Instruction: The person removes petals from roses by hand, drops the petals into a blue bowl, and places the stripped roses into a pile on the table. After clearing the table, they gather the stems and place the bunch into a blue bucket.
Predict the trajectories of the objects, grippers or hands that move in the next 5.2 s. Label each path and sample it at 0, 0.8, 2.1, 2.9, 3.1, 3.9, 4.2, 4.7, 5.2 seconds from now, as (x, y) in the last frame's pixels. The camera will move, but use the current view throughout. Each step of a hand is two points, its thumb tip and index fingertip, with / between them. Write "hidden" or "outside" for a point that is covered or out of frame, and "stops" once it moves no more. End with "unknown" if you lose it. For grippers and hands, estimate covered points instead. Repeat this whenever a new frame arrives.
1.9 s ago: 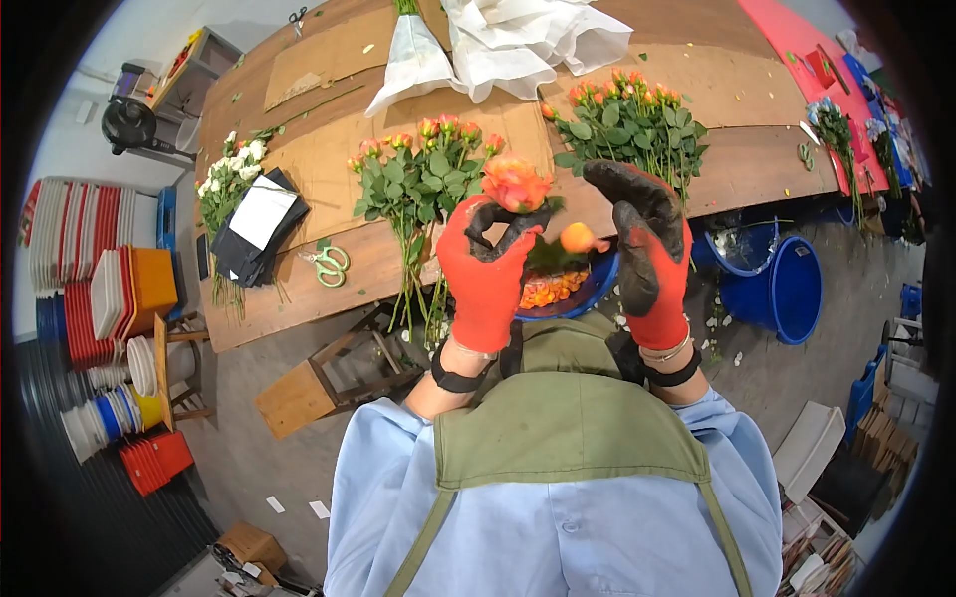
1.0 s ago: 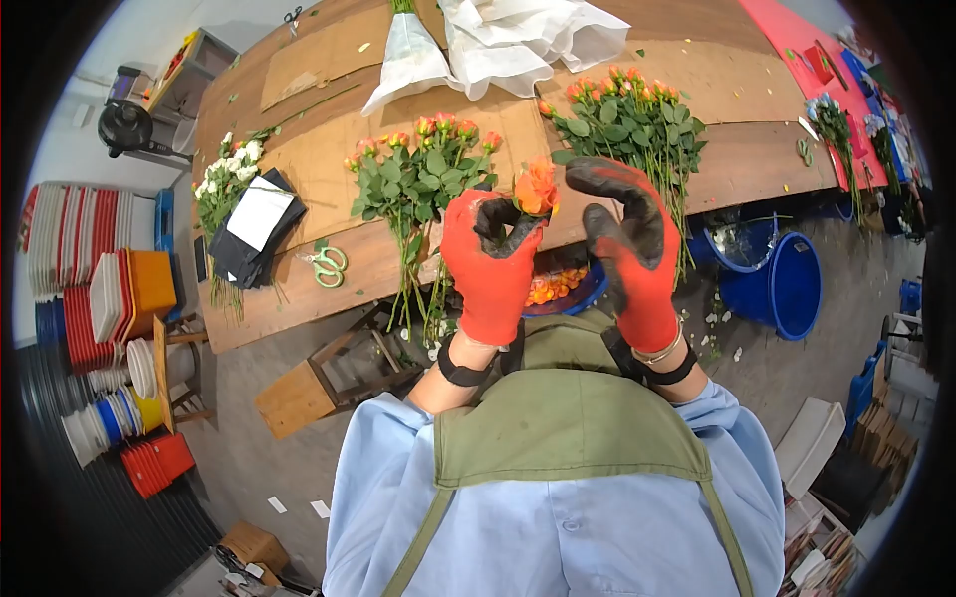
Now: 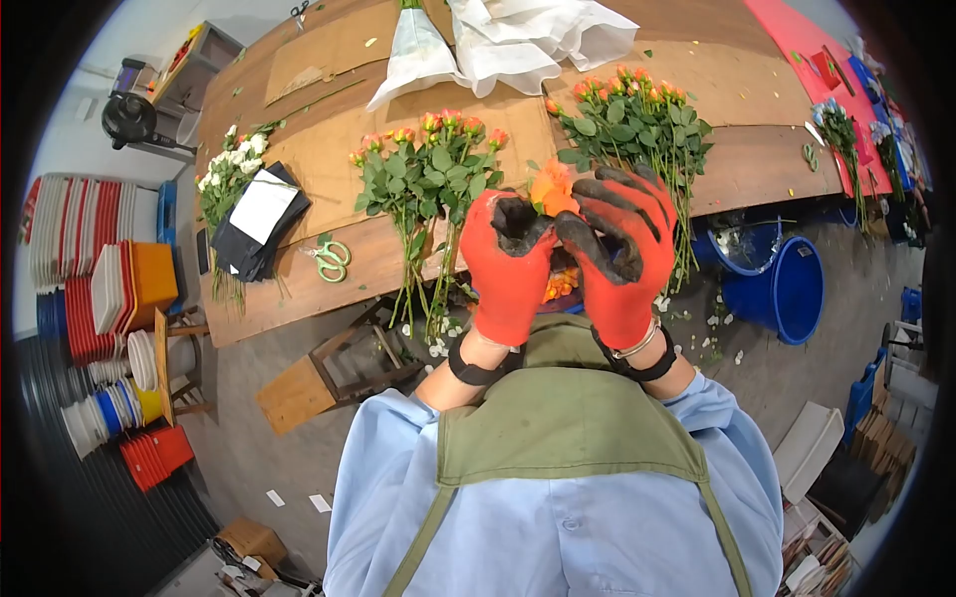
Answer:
orange rose: (553, 188) (448, 145) hidden hidden hidden hidden hidden hidden hidden
orange rose: hidden hidden (515, 101) (507, 38) (479, 112) (557, 176) (553, 176) (549, 178) (561, 180)
orange rose: hidden hidden (478, 104) (446, 106) stops
left hand: (555, 231)/(522, 204) (494, 185)/(452, 155) (503, 269)/(502, 259) (456, 173)/(457, 159) (482, 158)/(485, 139) (554, 219)/(532, 187) (554, 225)/(535, 192) (546, 221)/(522, 187) (564, 226)/(535, 195)
right hand: (565, 221)/(589, 199) (564, 241)/(580, 168) (519, 222)/(513, 203) (585, 238)/(570, 212) (585, 270)/(576, 243) (577, 214)/(584, 168) (594, 201)/(590, 170) (597, 228)/(603, 169) (568, 207)/(596, 175)

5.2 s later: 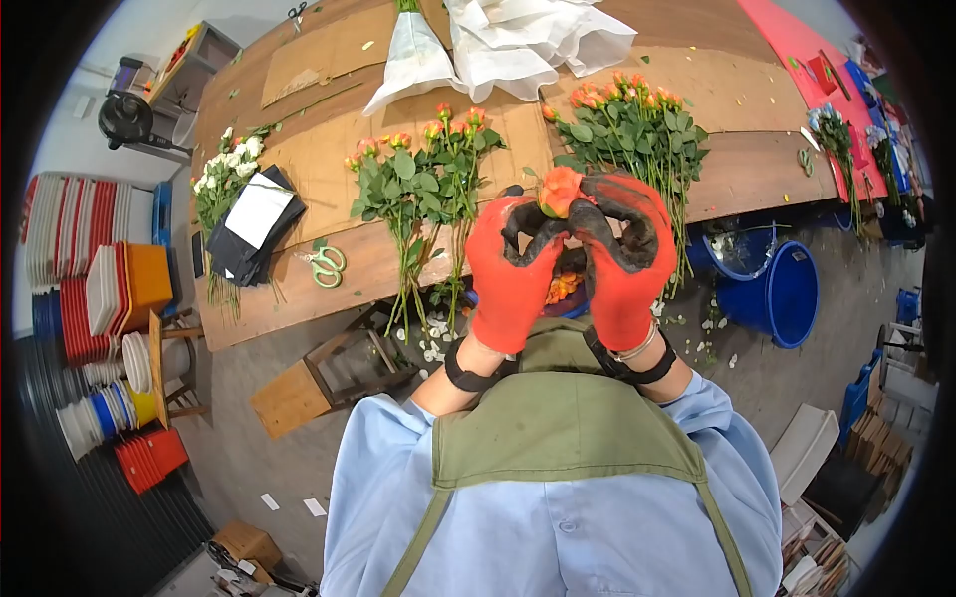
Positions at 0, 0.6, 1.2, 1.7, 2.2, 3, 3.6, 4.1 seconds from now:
orange rose: (559, 191) (547, 182) (546, 183) (526, 174) (558, 188) (418, 134) hidden hidden
orange rose: (444, 112) (444, 112) (444, 112) (444, 112) (444, 112) (444, 112) (444, 112) outside
left hand: (561, 235)/(533, 205) (548, 225)/(516, 199) (554, 231)/(521, 200) (540, 220)/(508, 195) (540, 230)/(531, 192) (436, 179)/(423, 164) (499, 257)/(478, 263) (571, 272)/(560, 259)
right hand: (566, 218)/(594, 187) (567, 217)/(585, 169) (560, 208)/(575, 173) (586, 215)/(598, 187) (580, 223)/(587, 162) (541, 272)/(536, 202) (650, 192)/(667, 171) (557, 189)/(543, 171)

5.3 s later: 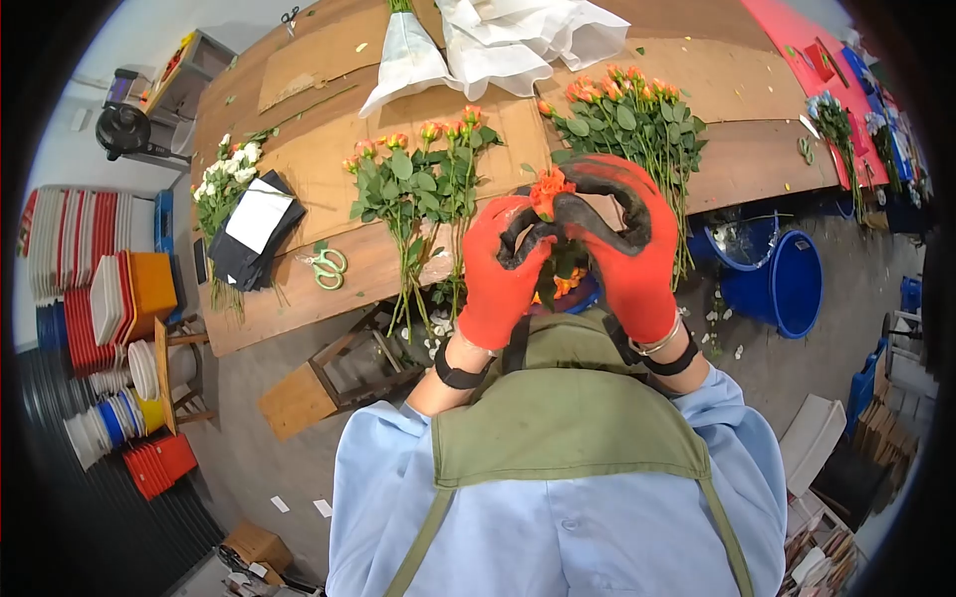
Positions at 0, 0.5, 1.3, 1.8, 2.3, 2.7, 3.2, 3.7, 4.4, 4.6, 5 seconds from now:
left hand: (547, 240)/(534, 206) (540, 231)/(521, 202) (557, 238)/(528, 209) (557, 236)/(544, 202) (565, 236)/(550, 207) (540, 231)/(521, 200) (549, 240)/(535, 205) (543, 240)/(530, 205) (524, 230)/(508, 201) (525, 230)/(508, 204) (540, 248)/(530, 205)
right hand: (564, 228)/(572, 175) (619, 217)/(601, 207) (578, 226)/(589, 190) (567, 229)/(576, 176) (588, 209)/(598, 181) (654, 207)/(629, 188) (567, 237)/(580, 185) (584, 232)/(591, 200) (650, 200)/(621, 192) (637, 227)/(628, 203) (573, 231)/(589, 188)

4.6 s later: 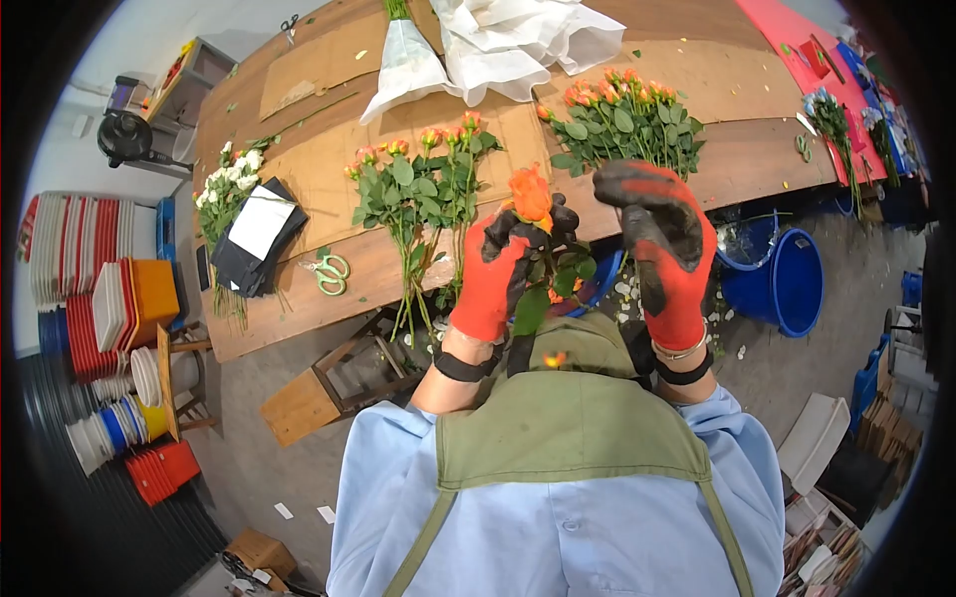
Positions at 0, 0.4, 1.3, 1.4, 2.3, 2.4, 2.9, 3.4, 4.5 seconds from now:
orange rose: (530, 196) (552, 206) (550, 189) (542, 186) (566, 193) (563, 192) (508, 169) (341, 174) hidden
left hand: (525, 231)/(508, 207) (540, 249)/(530, 207) (545, 241)/(529, 208) (538, 234)/(523, 204) (560, 241)/(547, 209) (560, 240)/(547, 208) (505, 212)/(497, 195) (360, 189)/(367, 170) (486, 244)/(470, 232)
right hand: (633, 224)/(624, 201) (572, 230)/(586, 188) (569, 237)/(588, 211) (579, 242)/(583, 227) (586, 213)/(600, 193) (582, 221)/(597, 201) (574, 274)/(566, 239) (549, 312)/(520, 254) (567, 215)/(569, 186)

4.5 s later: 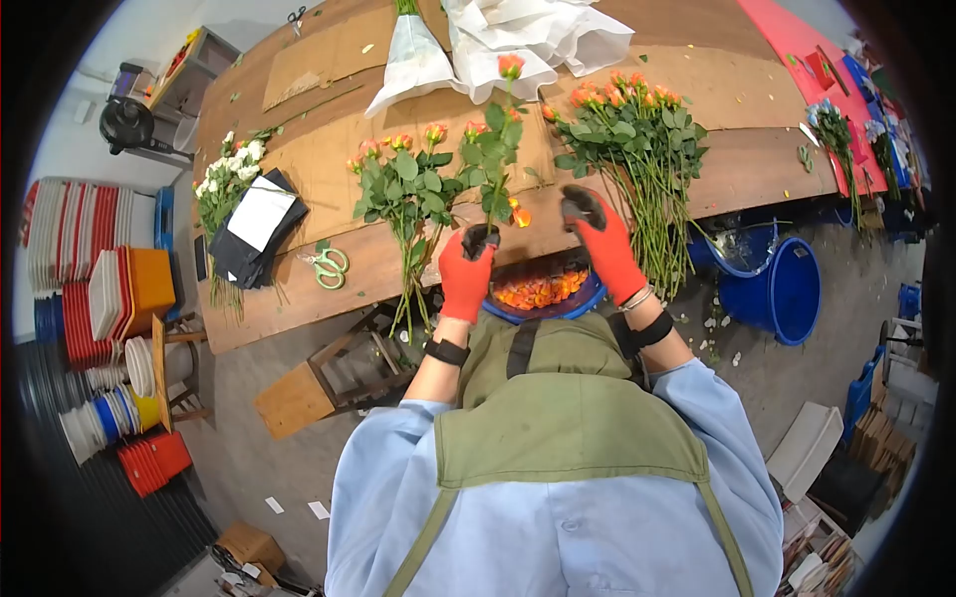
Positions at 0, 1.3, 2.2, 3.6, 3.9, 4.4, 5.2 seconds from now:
orange rose: (511, 67) (564, 199) (548, 185) (564, 193) (548, 187) (573, 196) (568, 190)
left hand: (489, 242)/(473, 229) (552, 248)/(540, 212) (536, 230)/(507, 208) (560, 240)/(545, 207) (546, 233)/(523, 197) (564, 241)/(531, 210) (560, 231)/(555, 208)
right hand: (572, 215)/(574, 186) (582, 235)/(595, 185) (623, 224)/(621, 179) (609, 221)/(602, 193) (614, 226)/(614, 183) (590, 234)/(611, 195) (602, 220)/(618, 192)

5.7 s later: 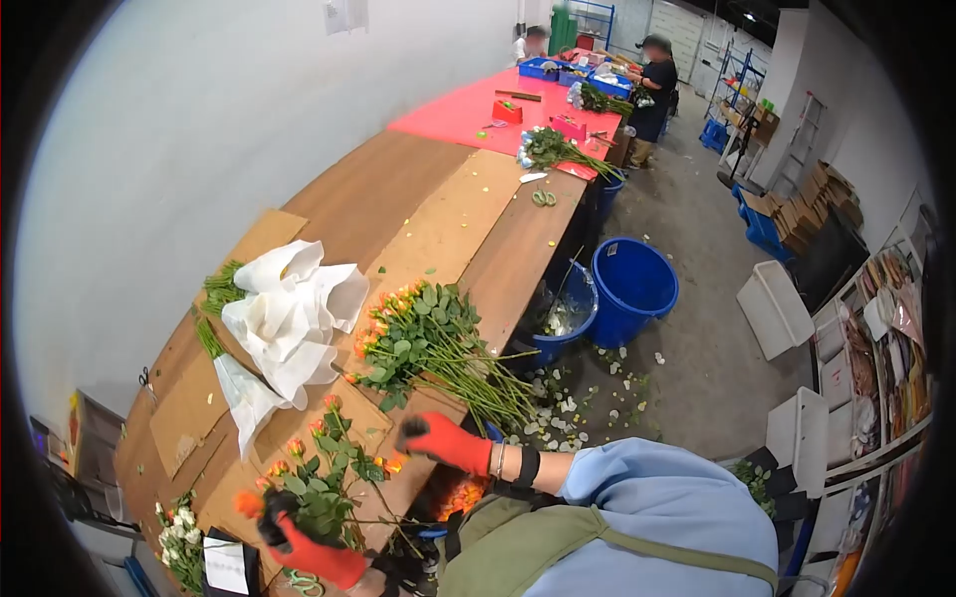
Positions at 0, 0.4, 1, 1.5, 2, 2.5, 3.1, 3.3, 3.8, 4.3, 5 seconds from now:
orange rose: (249, 503) (220, 522) hidden hidden hidden hidden hidden hidden hidden hidden hidden
orange rose: (332, 401) (332, 401) (332, 401) (332, 401) (332, 401) (330, 413) (359, 341) (339, 388) (344, 456) (382, 446) (377, 449)
left hand: (276, 507)/(266, 501) (251, 519)/(238, 502) (371, 502)/(360, 493) (397, 518)/(381, 519) (401, 515)/(371, 508) (407, 515)/(386, 513) (420, 509)/(401, 493) (343, 497)/(321, 480) (347, 497)/(327, 487) (387, 491)/(362, 484) (375, 492)/(349, 485)
right hand: (403, 427)/(399, 427) (409, 521)/(373, 502) (462, 339)/(454, 325) (481, 366)/(481, 350) (466, 390)/(471, 365) (413, 457)/(412, 440) (392, 456)/(386, 451) (400, 473)/(393, 461) (434, 464)/(411, 453) (369, 484)/(355, 459) (396, 459)/(367, 447)

